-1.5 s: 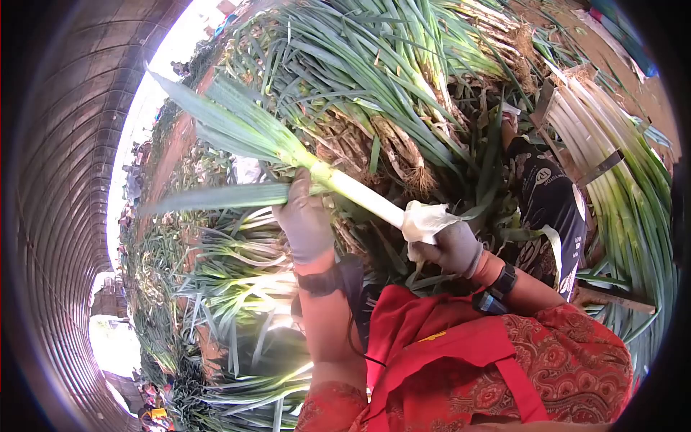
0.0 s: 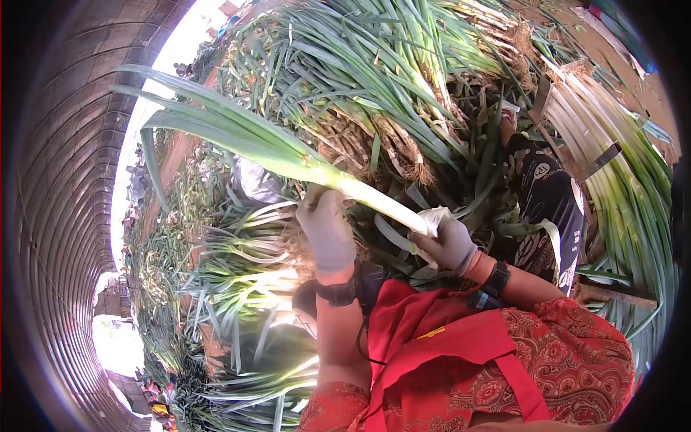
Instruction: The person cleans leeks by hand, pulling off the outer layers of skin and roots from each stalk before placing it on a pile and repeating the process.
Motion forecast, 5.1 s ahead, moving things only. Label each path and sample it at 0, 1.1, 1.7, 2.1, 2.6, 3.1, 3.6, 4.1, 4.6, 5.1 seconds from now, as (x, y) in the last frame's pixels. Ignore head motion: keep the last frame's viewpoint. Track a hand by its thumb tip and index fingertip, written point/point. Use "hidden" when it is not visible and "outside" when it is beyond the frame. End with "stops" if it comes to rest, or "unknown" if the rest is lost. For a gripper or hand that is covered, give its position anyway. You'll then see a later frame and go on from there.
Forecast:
long leek with white stalk: (329, 177) (300, 191) (291, 198) (288, 211) (283, 228) (271, 237) (272, 256) (260, 250) (261, 257) (258, 272)
left hand: (335, 189)/(337, 187) (411, 240)/(414, 237) (264, 177)/(279, 156) (264, 195)/(277, 173) (241, 212)/(255, 193) (226, 219)/(239, 197) (222, 250)/(233, 238) (212, 265)/(214, 253) (213, 261)/(216, 249) (233, 279)/(231, 272)
right hand: (414, 237)/(418, 229) (423, 243)/(416, 238) (424, 226)/(442, 219) (359, 221)/(360, 212) (388, 214)/(383, 200) (344, 260)/(357, 276) (463, 312)/(466, 307) (420, 241)/(420, 214) (394, 212)/(394, 208) (407, 232)/(410, 221)

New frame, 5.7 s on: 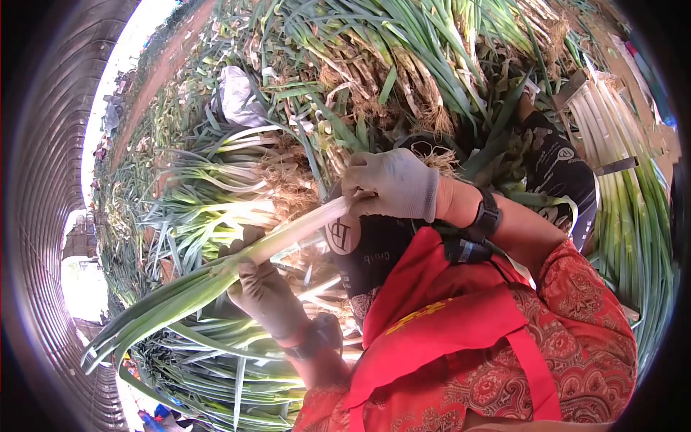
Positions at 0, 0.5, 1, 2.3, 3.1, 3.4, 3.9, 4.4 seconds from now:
long leek with white stalk: (259, 252) (262, 249) (262, 247) (263, 261) (262, 245) (258, 241) (249, 246) (222, 263)
left hand: (241, 262)/(231, 243) (242, 263)/(224, 244) (233, 258)/(228, 246) (231, 294)/(205, 256) (217, 275)/(204, 251) (218, 267)/(204, 244) (210, 262)/(216, 249) (215, 261)/(219, 253)
right hand: (359, 208)/(355, 189) (358, 210)/(359, 198) (462, 136)/(466, 137) (384, 182)/(382, 172) (396, 191)/(392, 177) (396, 191)/(393, 181) (421, 214)/(417, 202) (383, 190)/(377, 178)

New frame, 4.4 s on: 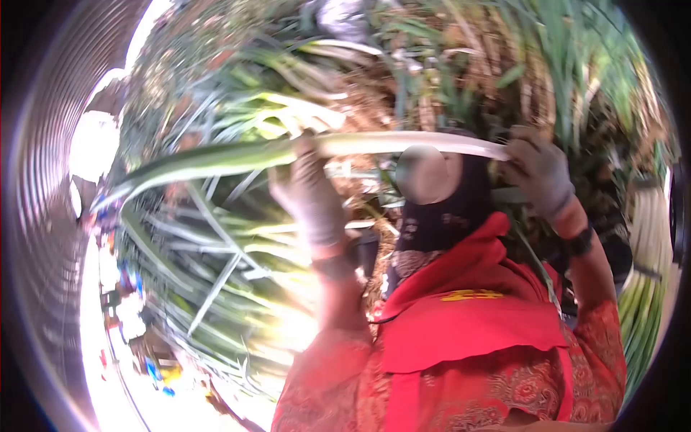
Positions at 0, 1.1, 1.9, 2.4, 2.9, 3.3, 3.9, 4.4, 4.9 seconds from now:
long leek with white stalk: (302, 148) (240, 297) hidden hidden hidden hidden hidden hidden hidden
thick leek with broad leaves: hidden hidden (486, 25) (499, 24) (547, 91) (561, 100) (578, 115) (551, 101) (536, 97)
left hand: (295, 142)/(299, 135) (221, 290)/(219, 294) (461, 37)/(453, 29) (463, 38)/(458, 36) (525, 83)/(526, 88) (555, 101)/(556, 94) (522, 211)/(525, 202) (529, 84)/(538, 76) (514, 71)/(516, 73)
right hand: (507, 164)/(511, 150) (551, 149)/(553, 143) (502, 61)/(505, 61) (500, 63)/(508, 75) (563, 234)/(563, 217) (542, 223)/(556, 194) (594, 118)/(587, 109) (555, 112)/(551, 99) (588, 181)/(584, 176)

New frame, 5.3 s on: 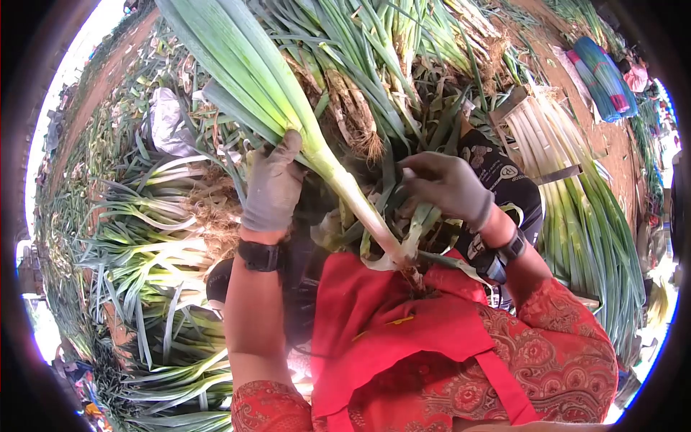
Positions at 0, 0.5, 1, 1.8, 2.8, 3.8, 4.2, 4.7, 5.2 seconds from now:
thick leek with broad leaves: (318, 153) (317, 158) (325, 162) (332, 160) (240, 200) (200, 420) hidden hidden hidden
left hand: (293, 132)/(302, 124) (285, 139)/(302, 123) (290, 142)/(311, 122) (299, 135)/(352, 143) (147, 159)/(166, 161) (171, 419)/(175, 413) (120, 315)/(119, 305) (267, 137)/(274, 133) (338, 164)/(337, 160)
right hand: (407, 178)/(404, 172) (355, 186)/(355, 191) (379, 192)/(379, 188) (403, 223)/(399, 206) (472, 300)/(471, 292) (382, 233)/(383, 218) (379, 254)/(378, 243) (351, 108)/(364, 105) (346, 103)/(364, 100)

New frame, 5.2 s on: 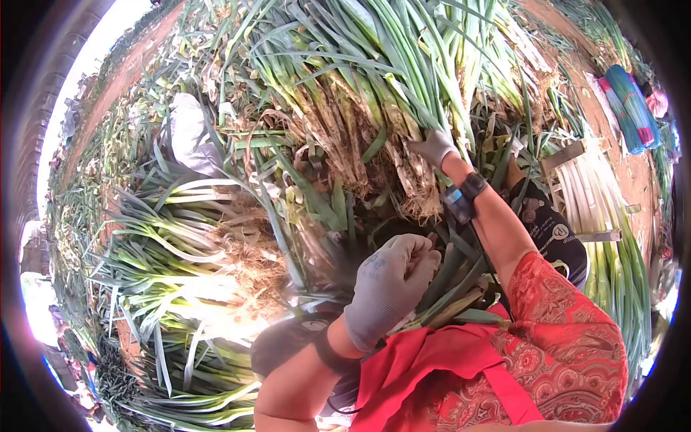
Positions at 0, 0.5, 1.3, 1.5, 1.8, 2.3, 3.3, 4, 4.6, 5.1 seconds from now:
bunch of thin leeks: hidden (318, 115) (358, 182) (365, 186) (394, 211) (391, 224) (425, 260) (615, 113) hidden hidden
left hand: (431, 259)/(425, 249) (431, 266)/(425, 256) (451, 278)/(446, 269) (451, 275)/(443, 267) (389, 224)/(386, 219) (362, 210)/(364, 202) (410, 224)/(410, 212) (441, 215)/(434, 190) (291, 188)/(313, 172) (331, 210)/(341, 202)
right hand: (408, 146)/(425, 142) (329, 150)/(353, 145) (408, 240)/(409, 237) (414, 250)/(420, 239) (447, 276)/(450, 269) (467, 284)/(468, 276) (448, 308)/(454, 285) (604, 103)/(597, 106) (431, 150)/(434, 146) (311, 128)/(323, 132)

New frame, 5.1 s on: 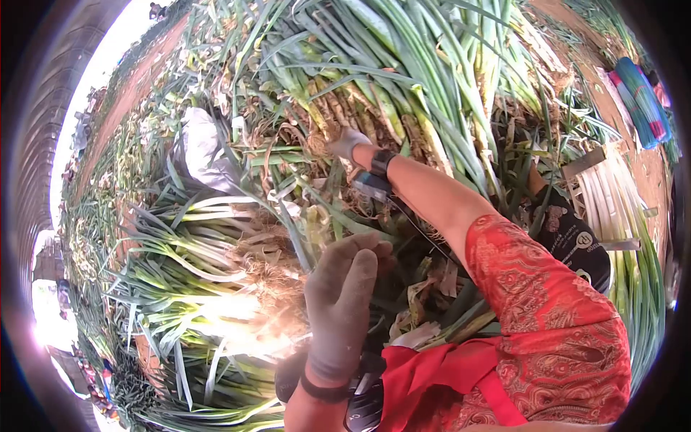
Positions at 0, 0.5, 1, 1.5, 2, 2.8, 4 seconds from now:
leek with brown-stained stalk: (315, 111) (364, 170) (439, 279) (482, 283) (448, 330) (414, 318) (438, 331)
left hand: (363, 253)/(372, 240) (324, 258)/(335, 244) (446, 284)/(446, 271) (464, 343)/(466, 341) (415, 322)/(430, 297) (405, 297)/(400, 289) (425, 327)/(430, 303)
right hand: (330, 145)/(342, 147) (382, 214)/(381, 210) (465, 341)/(470, 312) (502, 307)/(485, 291) (467, 366)/(449, 337) (483, 328)/(488, 315) (505, 345)/(507, 327)

